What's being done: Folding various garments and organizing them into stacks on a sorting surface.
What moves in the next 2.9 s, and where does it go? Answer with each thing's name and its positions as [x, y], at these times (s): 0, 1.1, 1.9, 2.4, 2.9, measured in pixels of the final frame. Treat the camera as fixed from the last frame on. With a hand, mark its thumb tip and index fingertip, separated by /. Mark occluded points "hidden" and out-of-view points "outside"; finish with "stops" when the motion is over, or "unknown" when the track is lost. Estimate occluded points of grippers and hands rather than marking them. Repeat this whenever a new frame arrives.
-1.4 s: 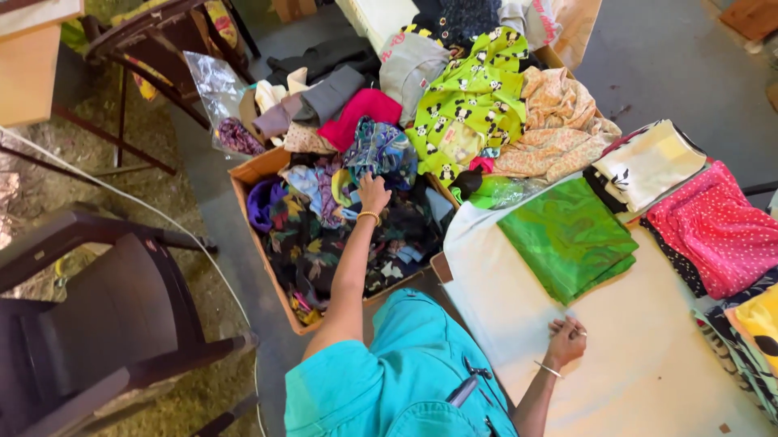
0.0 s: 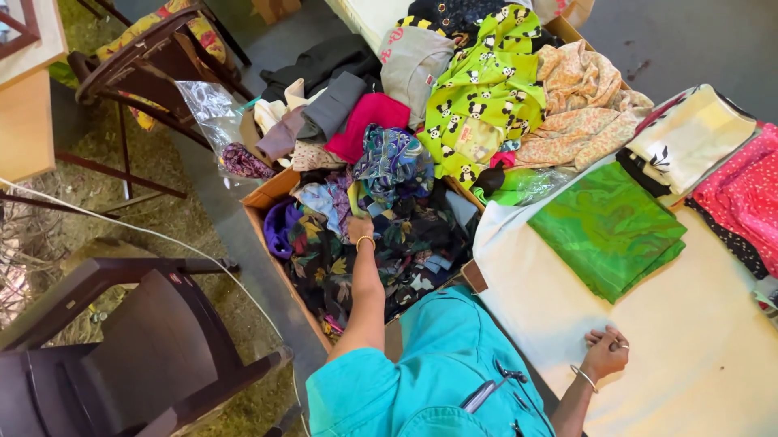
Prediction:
yellow-green cloth: [355, 200] [331, 180] [573, 303] [673, 360] [725, 433]
left hand: [365, 210]/[361, 218] [319, 176]/[312, 170] [545, 266]/[550, 253] [541, 248]/[552, 253] outside/[723, 422]
right hand: [616, 327]/[610, 326] [618, 318]/[612, 318] [634, 338]/[602, 309] outside outside

